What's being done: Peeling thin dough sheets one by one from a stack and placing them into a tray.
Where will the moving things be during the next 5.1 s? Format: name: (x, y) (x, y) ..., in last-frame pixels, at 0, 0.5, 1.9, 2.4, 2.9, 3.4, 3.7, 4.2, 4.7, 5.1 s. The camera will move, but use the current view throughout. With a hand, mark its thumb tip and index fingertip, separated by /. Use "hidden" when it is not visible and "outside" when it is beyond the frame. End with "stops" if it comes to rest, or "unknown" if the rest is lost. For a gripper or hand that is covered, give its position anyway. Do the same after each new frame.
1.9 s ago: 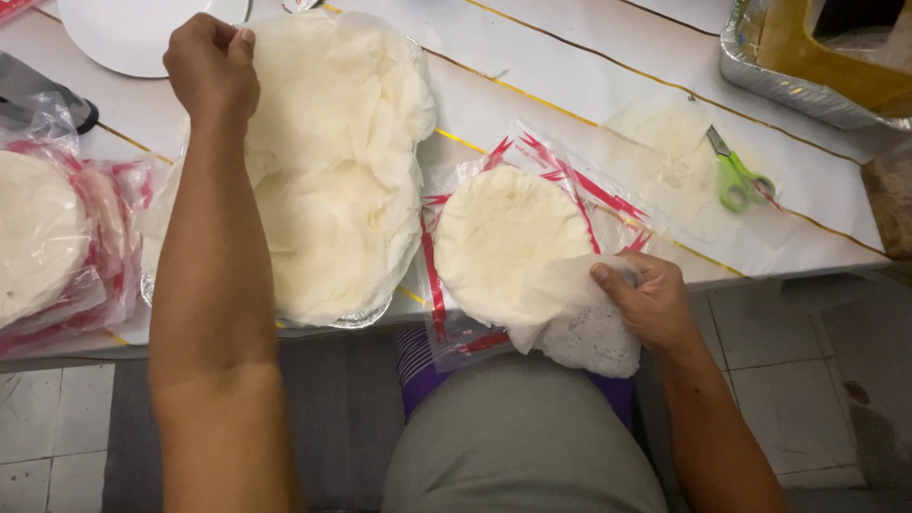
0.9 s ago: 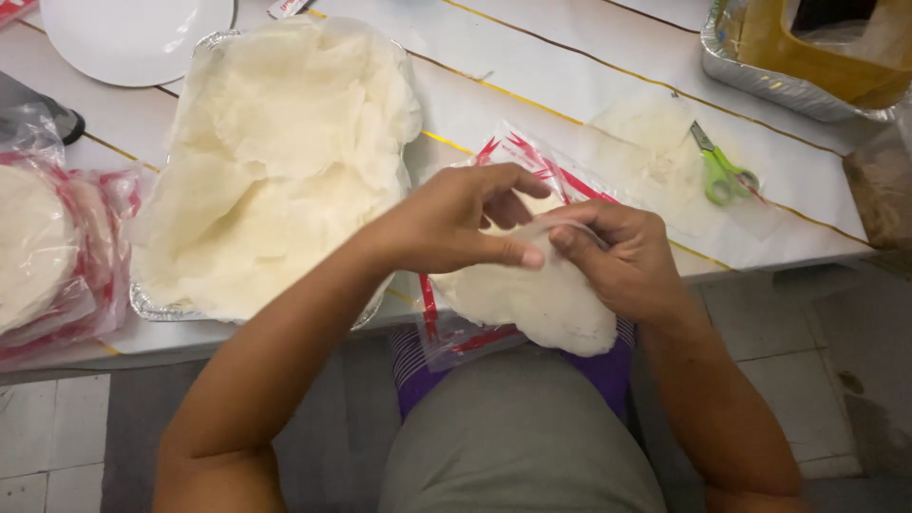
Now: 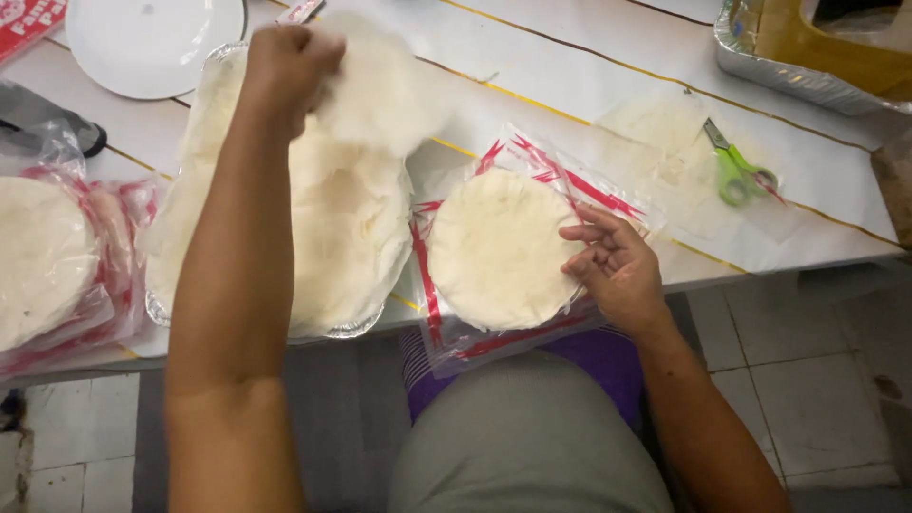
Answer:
thin dough sheet: (378, 88) (354, 105) (345, 119) stops
round stack of dough sheets: (503, 249) (503, 249) (503, 249) (503, 249) (503, 249) (506, 247) (507, 247) (503, 248) (507, 249) (529, 249)
clear plastic bag with red print: (456, 335) (456, 335) (456, 335) (456, 335) (436, 295) (433, 295) (434, 296) (431, 294) (431, 292) (454, 290)
clear plastic bag with red print: (570, 185) (570, 185) (570, 185) (570, 185) (570, 185) (587, 205) (590, 204) (589, 198) (595, 198) (608, 195)
left hand: (340, 43)/(325, 68) (326, 93)/(298, 101) (316, 115)/(283, 101) (462, 294)/(448, 263) (484, 344)/(476, 327) (476, 337)/(473, 325) (476, 328)/(479, 325) (468, 324)/(474, 325) (466, 319)/(474, 325) (492, 319)/(496, 323)
right hand: (570, 258)/(578, 211) (568, 259)/(577, 211) (563, 263)/(572, 217) (556, 284)/(577, 234) (536, 318)/(535, 307) (572, 307)/(606, 286) (588, 305)/(617, 294) (598, 301)/(621, 297) (579, 297)/(577, 307) (617, 294)/(613, 310)

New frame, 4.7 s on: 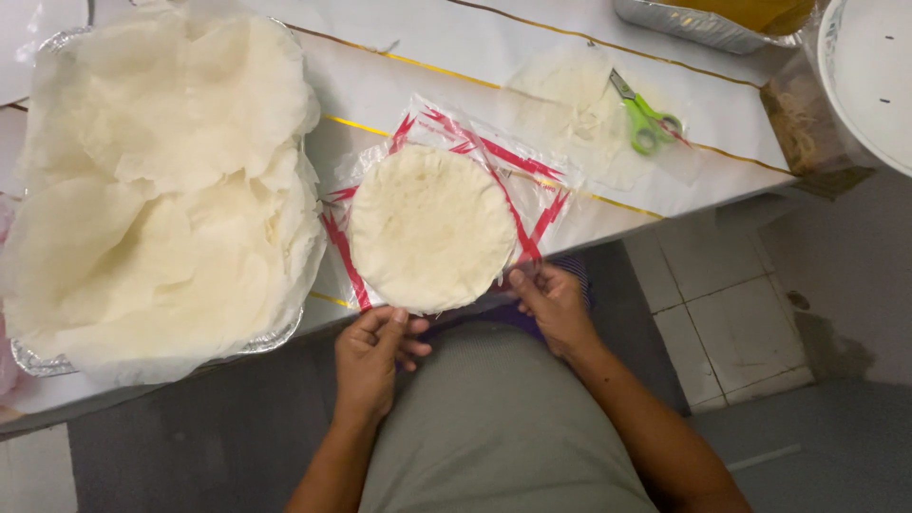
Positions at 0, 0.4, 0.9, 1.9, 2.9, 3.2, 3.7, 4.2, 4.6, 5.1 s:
round stack of dough sheets: (432, 229) (455, 227) stops
clear plastic bag with red print: (359, 286) (381, 281) (383, 281) (367, 243) stops
clear plastic bag with red print: (510, 165) (524, 160) stops
left hand: (401, 309)/(410, 313) (428, 304)/(433, 307) (426, 304)/(434, 307) (426, 307)/(435, 305) (419, 314)/(419, 295) (417, 315)/(417, 296) (437, 292)/(424, 261) (446, 271)/(444, 283) (471, 286)/(469, 277) (470, 274)/(468, 282)
right hand: (512, 267)/(512, 278) (547, 259)/(546, 276) (561, 269)/(606, 247) (442, 306)/(445, 287) (452, 289)/(449, 281) (455, 289)/(450, 283) (458, 278)/(452, 275) (478, 292)/(490, 258) (484, 299)/(500, 263) (490, 293)/(517, 251)

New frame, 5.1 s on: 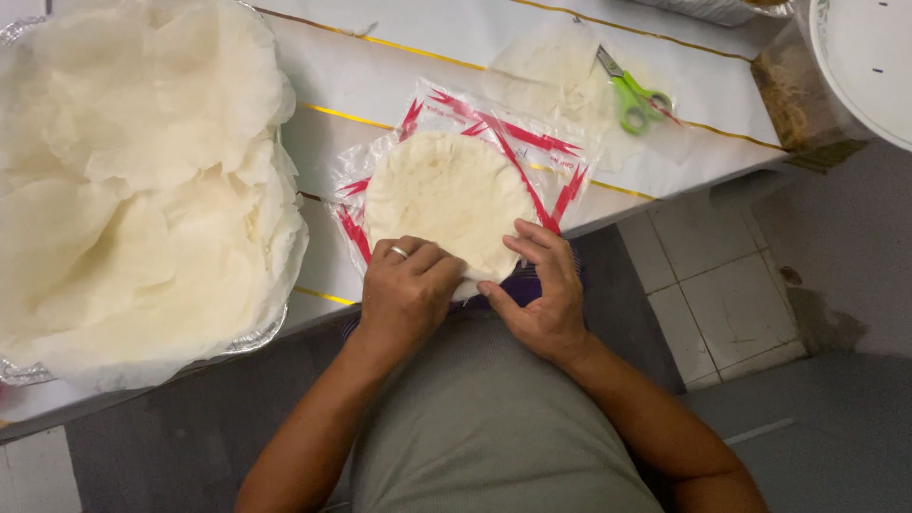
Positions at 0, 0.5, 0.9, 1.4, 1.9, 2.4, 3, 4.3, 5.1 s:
left hand: (460, 262)/(459, 271) (458, 254)/(456, 263) (457, 251)/(457, 255) (428, 295)/(410, 231) (421, 276)/(405, 240) (409, 269)/(401, 244) (402, 248)/(408, 242) (394, 261)/(384, 240) (374, 235)/(378, 232)
right hand: (481, 282)/(507, 238) (475, 288)/(498, 239) (474, 289)/(495, 239) (457, 272)/(459, 262) (453, 257)/(457, 252) (458, 253)/(461, 248) (457, 249)/(461, 247) (455, 252)/(459, 250) (448, 244)/(459, 242)

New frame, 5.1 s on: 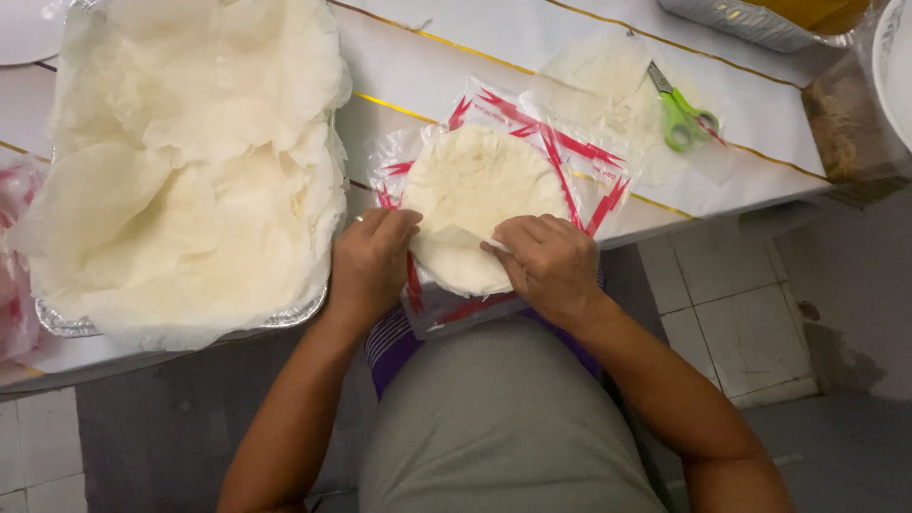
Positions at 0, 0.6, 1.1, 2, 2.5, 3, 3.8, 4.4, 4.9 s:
left hand: (413, 225)/(417, 222) (478, 258)/(471, 215) (502, 250)/(503, 252) (525, 258)/(524, 249) (472, 259)/(468, 222) (416, 252)/(398, 210) (508, 256)/(509, 252) (500, 245)/(504, 246) (501, 237)/(504, 235)
right hand: (488, 241)/(497, 239) (488, 244)/(495, 237) (516, 270)/(558, 228) (514, 270)/(547, 228) (519, 256)/(526, 236) (518, 253)/(524, 244) (527, 264)/(536, 223) (520, 262)/(543, 218) (519, 266)/(547, 217)

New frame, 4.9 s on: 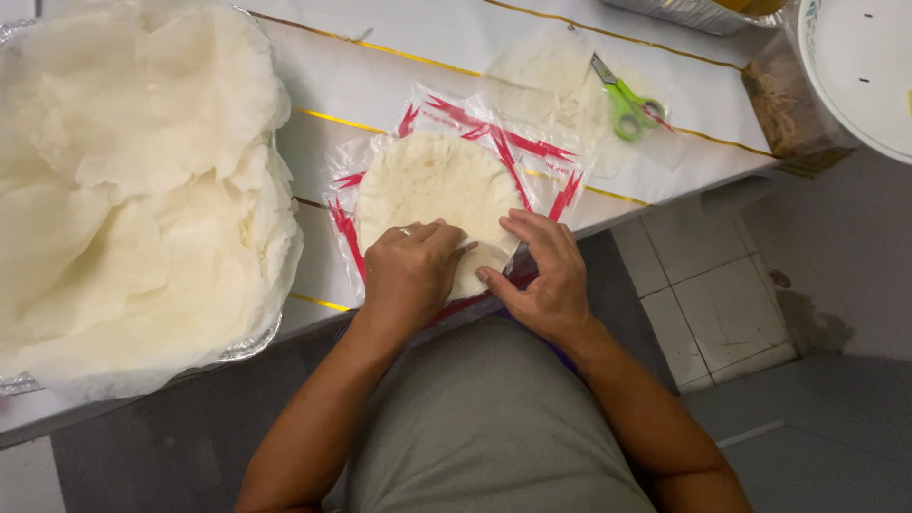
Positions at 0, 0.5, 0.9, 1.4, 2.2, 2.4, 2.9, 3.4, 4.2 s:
thin dough sheet: (439, 197) (439, 194) (440, 194) (440, 191) (429, 221) (428, 221) (430, 214) (429, 211) (424, 221)
round stack of dough sheets: (439, 215) (439, 215) (439, 215) (439, 215) (426, 237) (426, 235) (424, 235) (424, 235) (420, 242)
clear plastic bag with red print: (353, 256) (353, 256) (353, 256) (353, 256) (333, 244) (333, 244) (331, 231) (331, 231) (329, 251)
left hand: (460, 243)/(462, 241) (453, 236)/(459, 235) (451, 236)/(451, 236) (450, 229)/(449, 233) (443, 278)/(441, 265) (436, 271)/(434, 264) (432, 251)/(430, 248) (428, 248)/(426, 245) (426, 275)/(430, 263)
right hand: (480, 271)/(501, 220) (480, 273)/(499, 220) (482, 261)/(500, 217) (490, 245)/(495, 234) (476, 275)/(480, 259) (476, 268)/(478, 260) (476, 247)/(483, 247) (471, 232)/(482, 236) (478, 259)/(484, 242)

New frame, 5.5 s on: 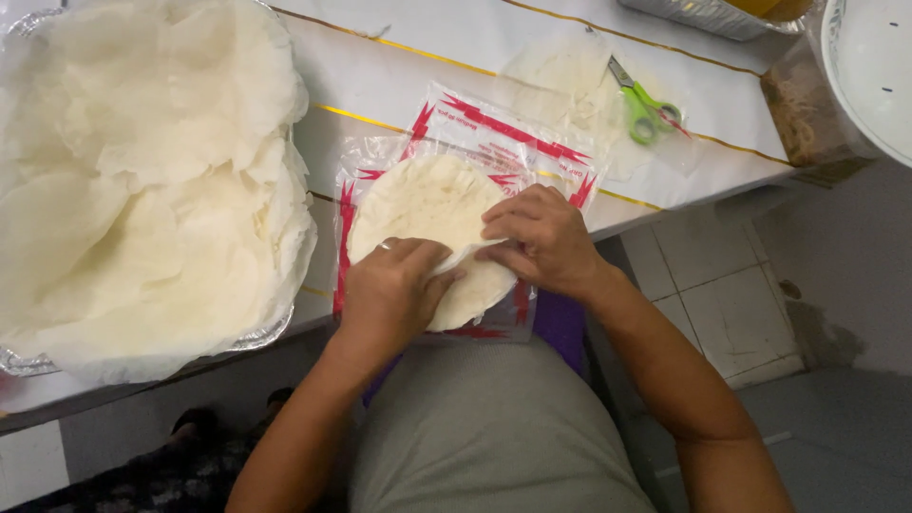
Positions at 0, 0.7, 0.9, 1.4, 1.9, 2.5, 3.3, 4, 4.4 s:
left hand: (446, 268)/(446, 258) (426, 240)/(425, 242) (425, 236)/(421, 239) (442, 248)/(432, 230) (435, 271)/(448, 267) (432, 247)/(426, 245) (421, 223)/(414, 223) (421, 233)/(413, 232) (417, 268)/(415, 248)
right hand: (476, 250)/(486, 234) (474, 229)/(491, 224) (473, 227)/(492, 221) (472, 222)/(492, 219) (472, 247)/(480, 215) (475, 233)/(483, 217) (473, 222)/(490, 215) (469, 219)/(493, 216) (463, 232)/(474, 223)

